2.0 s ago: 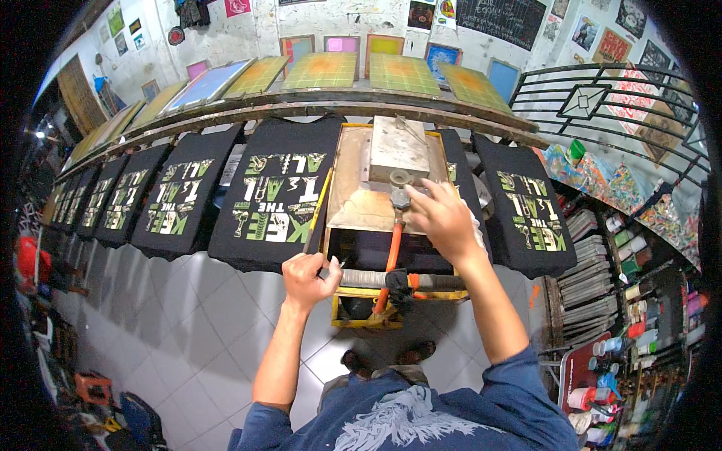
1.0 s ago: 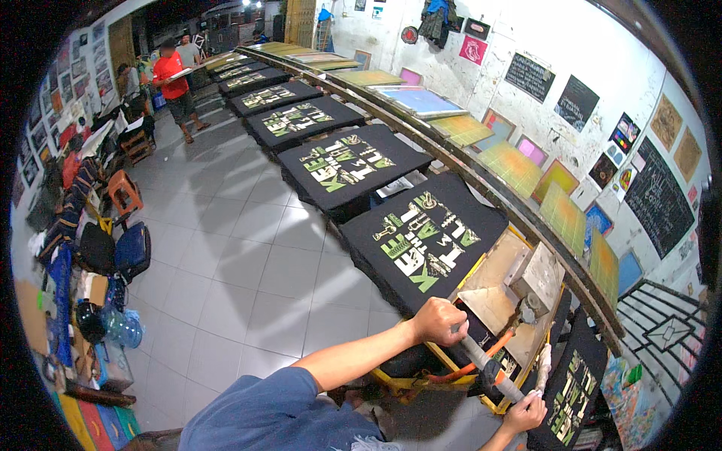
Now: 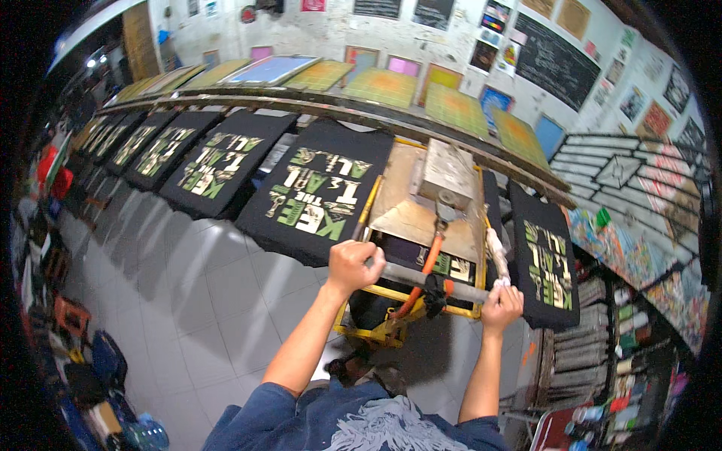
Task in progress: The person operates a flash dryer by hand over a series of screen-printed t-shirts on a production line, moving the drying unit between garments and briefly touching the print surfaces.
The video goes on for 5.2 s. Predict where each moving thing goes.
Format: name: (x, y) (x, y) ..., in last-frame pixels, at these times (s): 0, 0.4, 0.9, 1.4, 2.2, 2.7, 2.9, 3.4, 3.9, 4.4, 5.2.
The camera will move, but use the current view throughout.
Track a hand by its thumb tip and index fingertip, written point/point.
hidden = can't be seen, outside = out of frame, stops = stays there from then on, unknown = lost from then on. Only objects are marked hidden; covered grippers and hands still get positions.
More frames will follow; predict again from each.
yellow-framed flash dryer cart with metal hood: (431, 225) (442, 229) (444, 230) (453, 231) (439, 226) (438, 231) (439, 232) (447, 242) (457, 250) (473, 299) (485, 314)
left hand: (379, 251)/(369, 258) (373, 246)/(361, 257) (364, 243)/(351, 254) (359, 243)/(349, 254) (361, 242)/(350, 251) (363, 242)/(350, 251) (365, 242)/(352, 250) (356, 241)/(345, 249) (364, 279)/(352, 291) (386, 329)/(374, 337) (441, 367)/(424, 376)
right hand: (498, 285)/(495, 296) (494, 283)/(494, 297) (485, 285)/(488, 294) (481, 284)/(484, 293) (432, 204)/(432, 205) (437, 205)/(436, 204) (436, 206)/(437, 203) (457, 233)/(467, 219) (487, 304)/(490, 313) (491, 389)/(491, 402) (528, 398)/(526, 407)

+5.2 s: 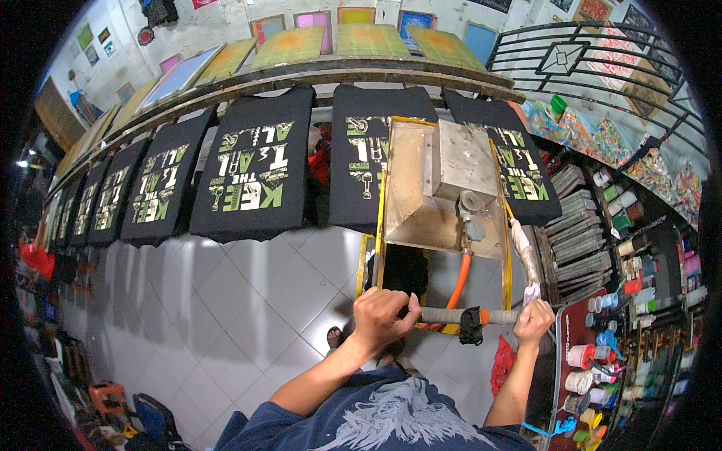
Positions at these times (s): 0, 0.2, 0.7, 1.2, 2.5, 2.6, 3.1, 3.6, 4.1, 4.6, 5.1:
yellow-framed flash dryer cart with metal hood: (446, 228) (458, 224) (458, 211) (452, 213) (455, 225) (453, 225) (441, 224) (440, 224) (437, 219) (439, 216) (421, 213)
left hand: (414, 296)/(399, 310) (428, 291)/(414, 306) (370, 257)/(360, 271) (367, 285)/(359, 300) outside/(612, 437) outside/(609, 435) (387, 281)/(379, 284) (379, 283)/(374, 297) (385, 285)/(382, 294) (384, 285)/(380, 294) (339, 260)/(332, 273)
right hand: (526, 304)/(529, 313) (535, 293)/(537, 304) (502, 281)/(506, 293) (504, 281)/(509, 291) (505, 282)/(508, 293) (506, 281)/(509, 292) (509, 284)/(513, 295) (515, 284)/(515, 295) (519, 285)/(518, 297) (518, 285)/(517, 298) (486, 284)/(489, 297)

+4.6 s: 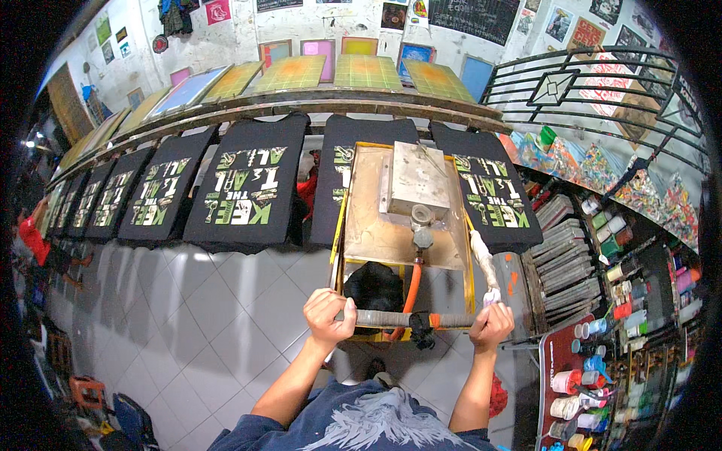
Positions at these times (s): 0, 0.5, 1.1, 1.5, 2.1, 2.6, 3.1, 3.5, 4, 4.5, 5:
yellow-framed flash dryer cart with metal hood: (406, 239) (388, 235) (349, 252) (346, 245) (341, 244) (333, 244) (327, 244) (323, 244) (315, 244) (292, 269) (276, 235)
left hand: (349, 300)/(346, 308) (310, 275)/(304, 286) (264, 328)/(263, 340) (241, 317)/(245, 321) (248, 322)/(254, 328) (263, 326)/(267, 332) (279, 328)/(281, 333) (283, 324)/(282, 329) (253, 311)/(248, 322) (247, 370)/(248, 383) (210, 337)/(215, 340)
right hand: (486, 307)/(486, 320) (452, 305)/(455, 317) (416, 308)/(423, 319) (402, 309)/(413, 321) (405, 310)/(417, 321) (419, 310)/(424, 320) (436, 307)/(436, 312) (438, 307)/(437, 311) (404, 309)/(410, 323) (391, 324)/(396, 329) (346, 282)/(355, 291)

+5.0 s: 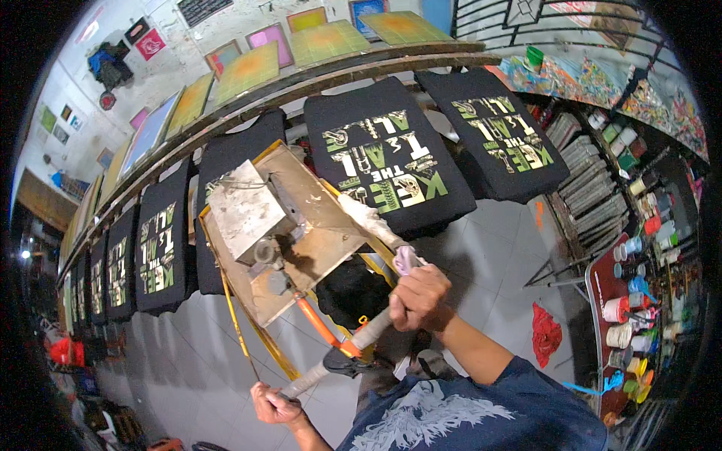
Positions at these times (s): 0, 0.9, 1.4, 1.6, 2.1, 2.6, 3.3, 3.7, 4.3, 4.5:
yellow-framed flash dryer cart with metal hood: (293, 268) (232, 256) (228, 255) (222, 253) (218, 237) (214, 223) (241, 202) (244, 207) stops
left hand: (269, 395)/(274, 393) (197, 345)/(203, 348) (182, 330)/(190, 331) (168, 317)/(178, 321) (184, 302)/(190, 303) (173, 283)/(181, 283) (173, 283)/(182, 283) (169, 291)/(165, 278) (173, 296)/(162, 282) (175, 295)/(164, 284)
right hand: (390, 298)/(403, 302) (303, 306)/(316, 317) (283, 309)/(298, 322) (261, 314)/(274, 326) (286, 272)/(297, 285) (269, 255)/(282, 267) (338, 228)/(349, 207) (366, 230)/(388, 206) (407, 205)/(428, 181) (362, 208)/(373, 179)

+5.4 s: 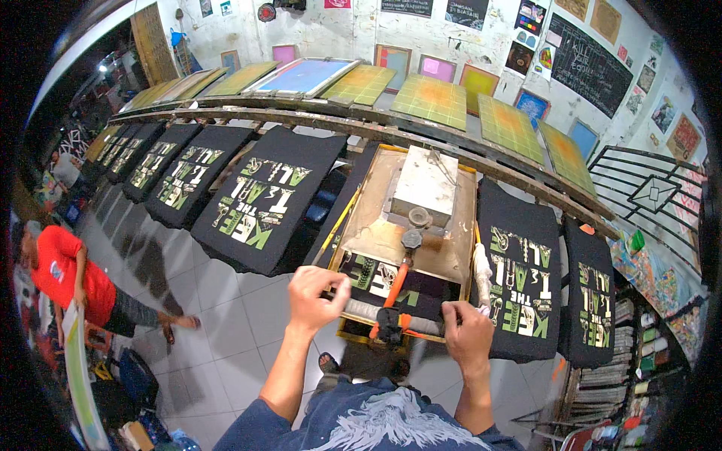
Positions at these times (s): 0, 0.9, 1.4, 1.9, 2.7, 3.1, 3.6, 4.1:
yellow-framed flash dryer cart with metal hood: (408, 239) (400, 242) (396, 241) (396, 238) (398, 241) (393, 252) (356, 249) (339, 233)
left hand: (345, 281)/(341, 280) (372, 302)/(349, 305) (371, 301)/(349, 304) (368, 301)/(347, 303) (364, 291)/(343, 295) (360, 312)/(329, 304) (329, 341)/(296, 331) (268, 285)/(245, 283)
right hand: (446, 305)/(451, 311) (483, 317)/(479, 317) (484, 315)/(478, 317) (480, 314)/(475, 317) (460, 305)/(464, 321) (445, 312)/(452, 328) (425, 308)/(429, 319) (352, 302)/(361, 319)

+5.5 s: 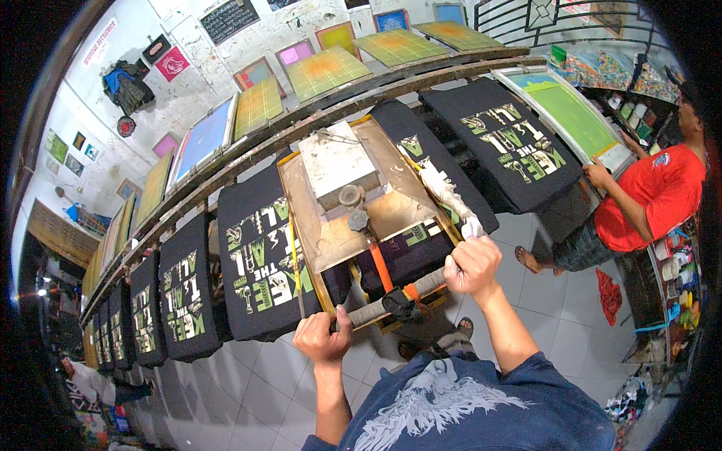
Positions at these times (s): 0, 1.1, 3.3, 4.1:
yellow-framed flash dryer cart with metal hood: (359, 223) (358, 227) (462, 225) (467, 223)
left hand: (338, 307)/(333, 324) (339, 305)/(334, 324) (547, 279)/(522, 293) (546, 280)/(523, 295)
right hand: (448, 257)/(461, 264) (449, 255)/(461, 262) (544, 167)/(542, 173) (548, 164)/(545, 174)

